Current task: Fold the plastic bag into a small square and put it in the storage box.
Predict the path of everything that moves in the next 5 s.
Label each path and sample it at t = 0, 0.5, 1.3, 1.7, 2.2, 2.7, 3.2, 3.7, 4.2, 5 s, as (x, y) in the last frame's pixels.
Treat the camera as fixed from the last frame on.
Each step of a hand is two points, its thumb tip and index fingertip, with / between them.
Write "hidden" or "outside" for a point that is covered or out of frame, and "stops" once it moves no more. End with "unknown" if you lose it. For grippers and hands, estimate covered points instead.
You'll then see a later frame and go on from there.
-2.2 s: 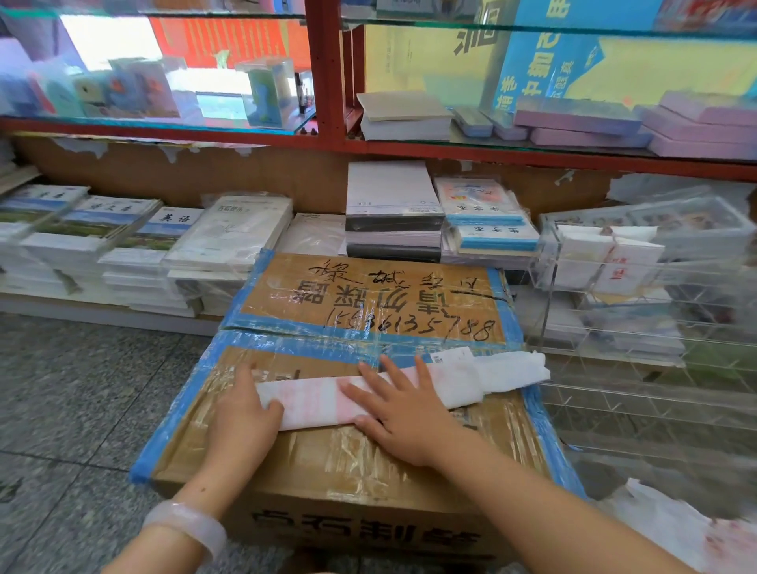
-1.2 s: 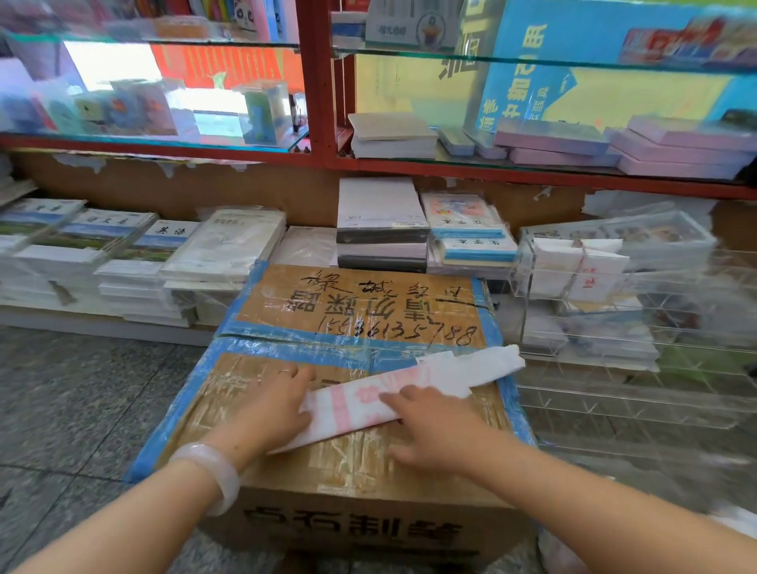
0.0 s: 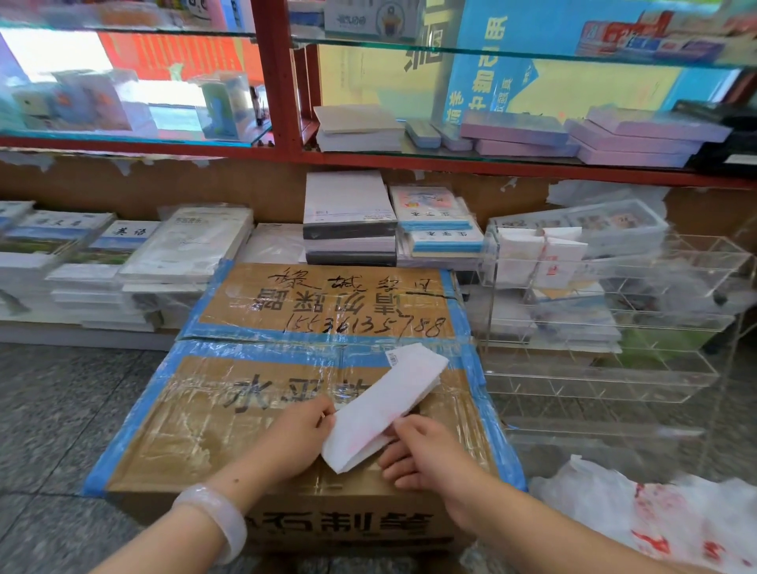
white plastic bag with faint pink print: (378, 408) (370, 425) (386, 428) (373, 410) (373, 436) (371, 405) (370, 427) (378, 430) (366, 438) (420, 416)
left hand: (330, 405)/(333, 418) (334, 403)/(335, 406) (358, 479)/(324, 437) (320, 427)/(332, 433) (336, 458)/(339, 444) (347, 412)/(353, 420) (344, 405)/(344, 415) (387, 478)/(364, 408) (354, 540)/(369, 529) (422, 400)/(428, 406)
right hand: (401, 416)/(385, 434) (358, 412)/(344, 369) (442, 411)/(416, 365) (476, 358)/(462, 335) (395, 470)/(366, 437) (386, 417)/(377, 408) (381, 401)/(370, 363) (363, 430)/(349, 399) (372, 418)/(361, 383) (439, 427)/(413, 381)

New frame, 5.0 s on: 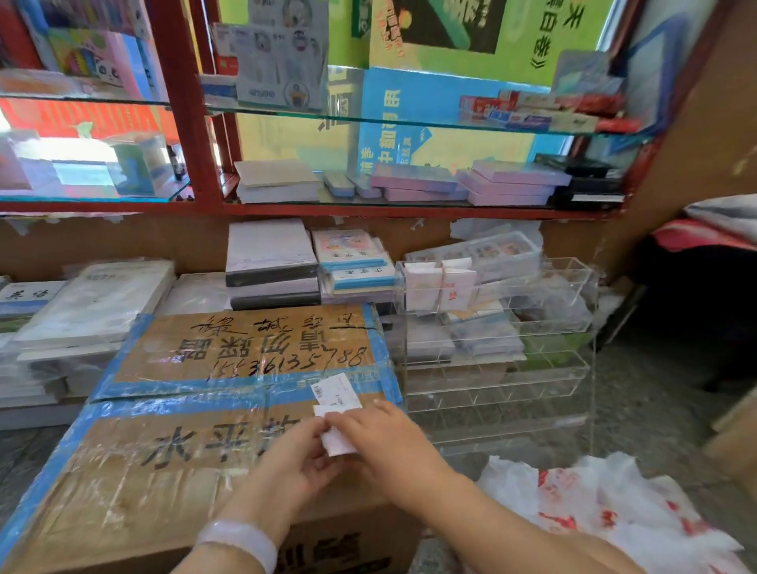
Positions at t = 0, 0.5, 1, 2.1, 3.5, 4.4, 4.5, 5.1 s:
white plastic bag with faint pink print: (338, 436) (502, 303) hidden hidden hidden hidden hidden hidden
white plastic bag with red print: hidden hidden hidden hidden hidden (524, 470) (510, 396) (307, 403)
left hand: (340, 422)/(346, 426) (416, 369)/(433, 374) unknown
right hand: (354, 442)/(329, 404) (520, 304)/(508, 303) unknown

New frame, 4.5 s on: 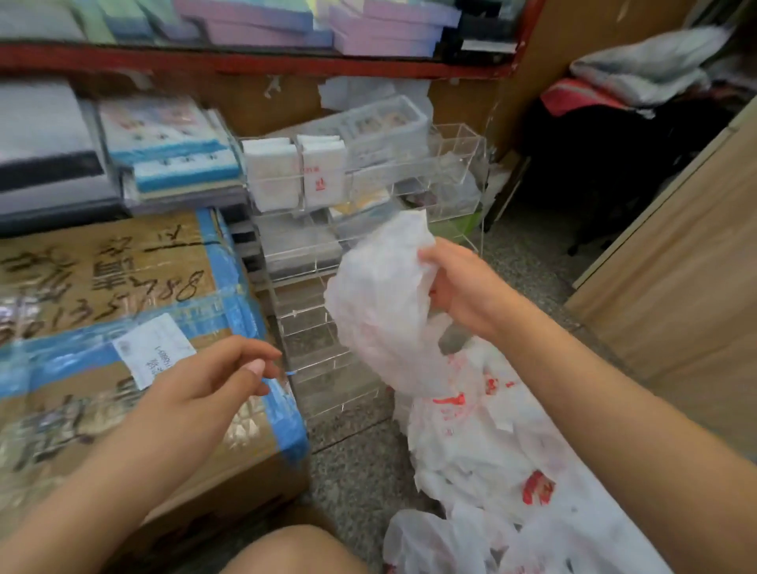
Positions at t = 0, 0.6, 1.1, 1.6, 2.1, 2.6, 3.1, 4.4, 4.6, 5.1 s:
white plastic bag with red print: (384, 305) outside outside outside outside outside outside (48, 410) (64, 417) (61, 410)
left hand: (255, 364)/(285, 353) outside outside outside outside outside outside outside outside outside
right hand: (413, 255)/(399, 255) outside (187, 252)/(193, 243) outside (50, 374)/(97, 323) (63, 437)/(103, 343) (115, 336)/(86, 329) (187, 204)/(184, 203) (180, 227)/(191, 189) outside

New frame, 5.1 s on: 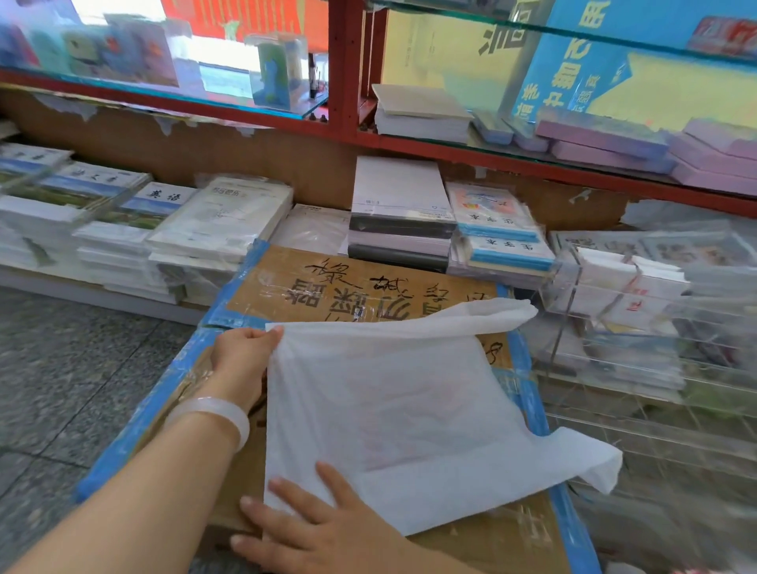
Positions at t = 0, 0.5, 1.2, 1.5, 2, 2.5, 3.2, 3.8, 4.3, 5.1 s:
white plastic bag with red print: (396, 417) (371, 426) (376, 430) (369, 432) (383, 421) (370, 419) (383, 425) (378, 422) (382, 426) (364, 443)
left hand: (280, 322)/(275, 336) (331, 358)/(303, 318) (335, 371)/(293, 311) (337, 350)/(327, 304) (338, 350)/(289, 299) (320, 442)/(287, 434) (307, 443)/(293, 387) (308, 451)/(292, 386) (301, 470)/(294, 386) (233, 563)/(283, 473)
right hand: (286, 570)/(259, 535) (381, 347)/(365, 311) (494, 328)/(498, 328) (331, 354)/(318, 321) (486, 329)/(492, 302) (387, 455)/(382, 441) (580, 482)/(598, 492) (558, 494)/(547, 479) (584, 463)/(586, 445) outside/(493, 465)

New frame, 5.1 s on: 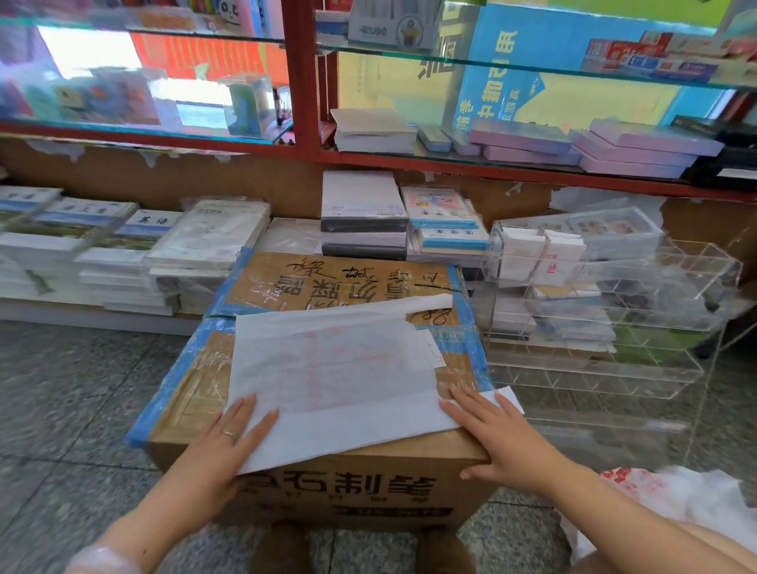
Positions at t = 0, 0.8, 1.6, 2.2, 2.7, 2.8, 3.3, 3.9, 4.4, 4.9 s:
white plastic bag with red print: (343, 381) (370, 367) (346, 370) (343, 368) (352, 376) (354, 375) (345, 370) (344, 346) (348, 347) (355, 350)
left hand: (252, 483)/(284, 400) (259, 352)/(265, 357) (241, 362)/(237, 363) (326, 366)/(326, 331) (296, 367)/(245, 344) (290, 364)/(244, 344) (284, 432)/(282, 372) (242, 346)/(243, 347) (265, 337)/(245, 299) (275, 349)/(263, 323)
right hand: (453, 466)/(439, 386) (506, 314)/(503, 315) (364, 388)/(344, 360) (328, 354)/(319, 330) (435, 341)/(438, 318) (450, 342)/(452, 314) (408, 385)/(405, 380) (416, 323)/(422, 315) (330, 366)/(314, 342) (381, 349)/(369, 326)

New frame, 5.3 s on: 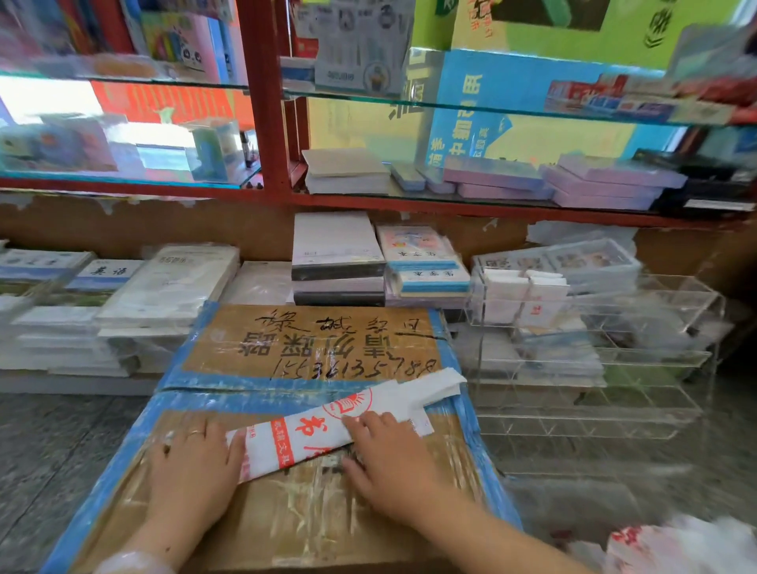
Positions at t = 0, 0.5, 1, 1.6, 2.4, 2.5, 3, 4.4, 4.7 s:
white plastic bag with red print: (337, 426) (328, 501) (337, 488) (360, 487) (366, 498) (357, 499) (370, 493) (351, 510) (350, 469)
left hand: (239, 432)/(231, 421) outside/(336, 512) (294, 498)/(303, 505) (306, 473)/(308, 493) (308, 464)/(308, 474) (309, 466)/(308, 476) (342, 543)/(323, 492) (311, 535)/(321, 502) (345, 503)/(355, 502)
right hand: (342, 467)/(342, 422) (347, 571)/(323, 510) (347, 484)/(330, 503) (421, 410)/(427, 397) (410, 483)/(405, 423) (363, 511)/(354, 461) (336, 540)/(320, 483) (370, 532)/(345, 490) (358, 486)/(356, 493)

